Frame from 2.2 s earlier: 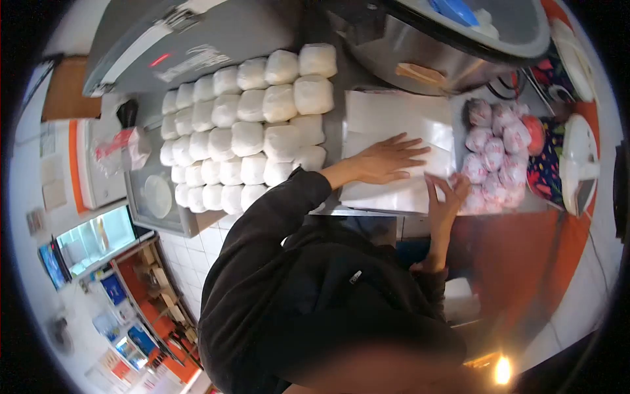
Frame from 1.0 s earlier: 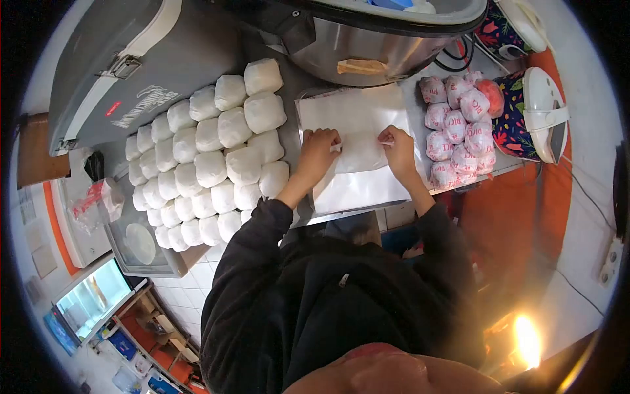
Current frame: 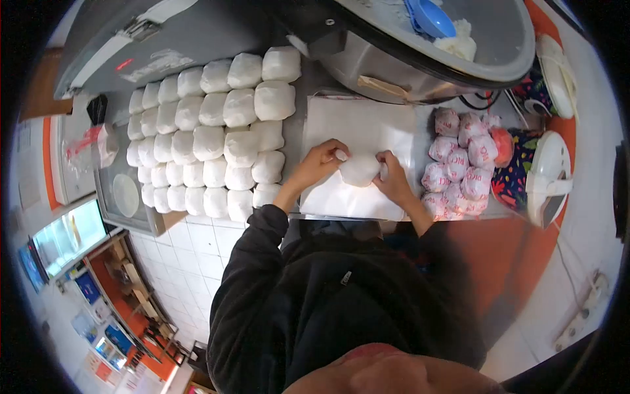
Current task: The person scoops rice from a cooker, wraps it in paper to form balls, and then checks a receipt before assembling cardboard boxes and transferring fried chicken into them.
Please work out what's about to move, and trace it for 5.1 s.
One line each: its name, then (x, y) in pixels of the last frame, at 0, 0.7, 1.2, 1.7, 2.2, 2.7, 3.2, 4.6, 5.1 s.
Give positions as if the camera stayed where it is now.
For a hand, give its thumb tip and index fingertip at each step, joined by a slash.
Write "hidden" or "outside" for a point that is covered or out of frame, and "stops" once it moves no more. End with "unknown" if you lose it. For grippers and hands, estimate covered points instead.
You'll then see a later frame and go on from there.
white paper-wrapped rice ball: (359, 168) (306, 193) (240, 243) (258, 170) (255, 139) (288, 123) hidden hidden hidden
white paper-wrapped rice ball: (241, 148) (241, 148) (241, 148) (240, 144) (249, 129) (261, 123) hidden hidden hidden
left hand: (345, 163)/(347, 153) (314, 200)/(296, 178) (251, 258)/(226, 237) (231, 176)/(231, 149) (241, 149)/(226, 125) (187, 283)/(179, 270) (154, 329)/(149, 326) (235, 365)/(237, 364) (254, 381)/(256, 380)
right hand: (374, 173)/(376, 156) (319, 194)/(322, 187) (237, 218)/(231, 212) (252, 167)/(266, 145) (241, 135)/(268, 118) (288, 104)/(294, 99) (173, 174)/(182, 155) (205, 380)/(207, 381) (216, 375)/(218, 375)

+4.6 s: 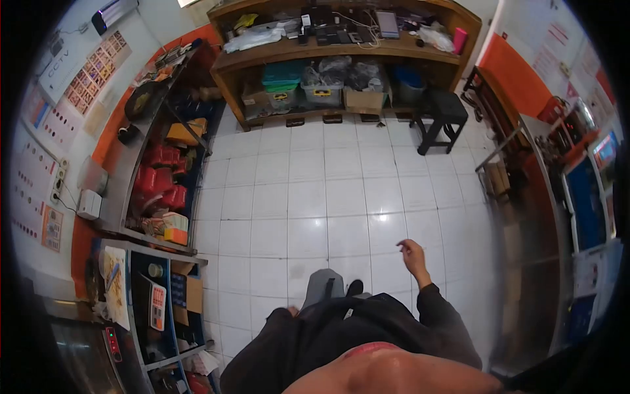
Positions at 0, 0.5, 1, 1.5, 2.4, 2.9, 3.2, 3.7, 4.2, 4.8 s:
long printed receipt: hidden (305, 18) (305, 18) (305, 18) (323, 10) (312, 12) (312, 7) (300, 4) outside outside
left hand: (300, 305)/(298, 303) (289, 181)/(286, 185) (304, 82)/(306, 82) (269, 51)/(271, 51) (299, 11)/(301, 11) (313, 11)/(313, 11) (314, 10)/(314, 9) (288, 5)/(289, 5) (291, 2)/(288, 1) outside
right hand: (403, 244)/(398, 242) (392, 173)/(390, 171) (348, 65)/(348, 64) (323, 32)/(322, 32) (319, 14)/(321, 16) (315, 11)/(316, 12) (325, 12)/(325, 14) (307, 10)/(309, 12) outside outside

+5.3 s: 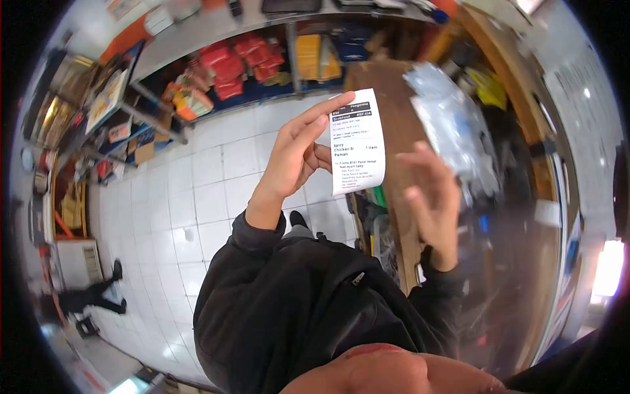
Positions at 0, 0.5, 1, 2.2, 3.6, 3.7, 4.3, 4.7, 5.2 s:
printed order receipt: (356, 142) (121, 175) (93, 155) (50, 155) hidden hidden hidden hidden hidden
red and white cardboard box: hidden hidden hidden hidden hidden hidden hidden (34, 160) (45, 170)
left hand: (320, 110)/(342, 94) (90, 181)/(96, 160) (72, 160)/(75, 146) (41, 157)/(41, 152) unknown
right hand: (409, 186)/(421, 150) (131, 186)/(118, 169) (97, 163)/(89, 153) (52, 157)/(49, 152) unknown

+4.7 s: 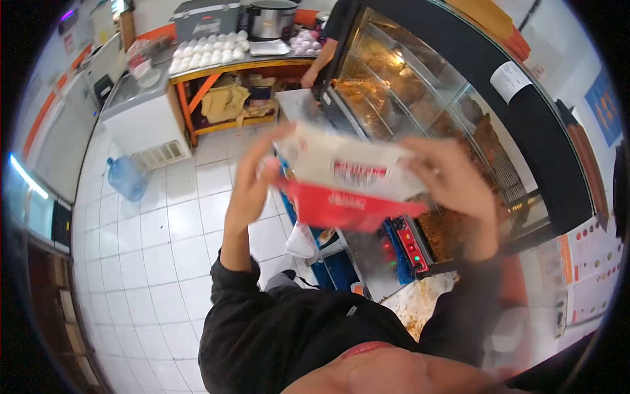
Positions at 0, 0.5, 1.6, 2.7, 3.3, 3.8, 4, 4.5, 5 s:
red and white cardboard box: (346, 179) (306, 300) (188, 225) (379, 312) (413, 315) (377, 324) (338, 320) (268, 313) (267, 283)
red and white cardboard box: hidden hidden hidden (433, 356) (462, 311) stops
left hand: (279, 156)/(279, 130) (269, 308)/(277, 311) (173, 266)/(177, 262) (313, 289)/(309, 282) (387, 363)/(400, 363) (323, 344)/(336, 335) (315, 338)/(320, 331) (259, 315)/(262, 317) (247, 318)/(257, 316)
right hand: (411, 162)/(403, 146) (321, 276)/(321, 247) (170, 259)/(190, 238) (429, 385)/(437, 383) (428, 355)/(431, 340) (412, 355)/(414, 341) (409, 347)/(403, 326) (270, 318)/(277, 314) (269, 300)/(286, 293)

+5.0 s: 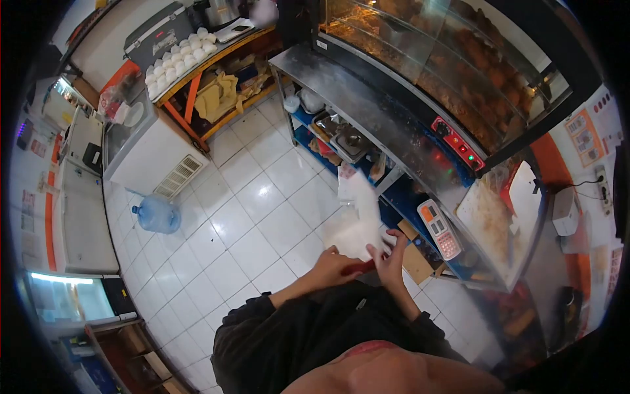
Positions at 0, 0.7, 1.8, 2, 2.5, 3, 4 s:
red and white cardboard box: (356, 231) (415, 252) (404, 140) (402, 111) (408, 112) stops
red and white cardboard box: (524, 199) (524, 199) (525, 198) (524, 198) (551, 203) (479, 217) (396, 208)
left hand: (356, 273)/(363, 266) (393, 262)/(390, 241) (383, 123)/(375, 124) (380, 110)/(365, 95) (492, 137)/(491, 106) (474, 211)/(477, 207) (388, 221)/(388, 226)
right hand: (370, 244)/(382, 230) (432, 259)/(438, 241) (521, 209)/(523, 202) (519, 208)/(520, 203) (528, 221)/(536, 220) (490, 226)/(500, 232) (398, 228)/(400, 221)

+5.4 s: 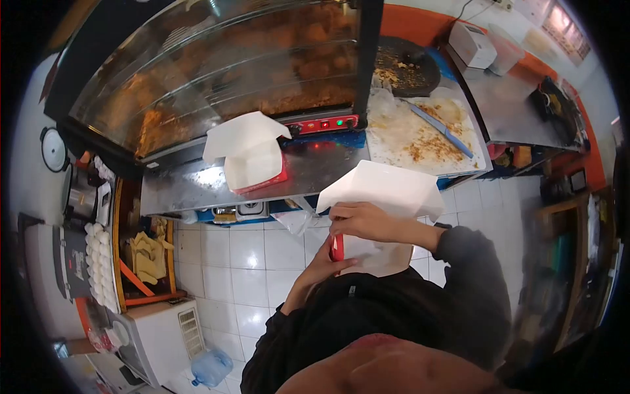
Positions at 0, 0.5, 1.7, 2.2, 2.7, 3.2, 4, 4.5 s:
red and white cardboard box: (378, 217) (341, 181) (320, 145) stops
sliding glass door of food warmer: (276, 64) (276, 64) (183, 70) (144, 104) stops
left hand: (356, 260)/(345, 231) (321, 185)/(314, 177) (236, 57)/(218, 45) (354, 164)/(356, 155) (250, 187)/(251, 177) (222, 198)/(224, 193) (235, 189)/(238, 185) (231, 203)/(232, 198)
right hand: (342, 227)/(331, 217) (392, 153)/(386, 150) (427, 64)/(420, 45) (362, 82)/(382, 57) (271, 32)/(274, 3) (287, 14)/outside (236, 28)/(237, 10) (207, 42)/(216, 31)

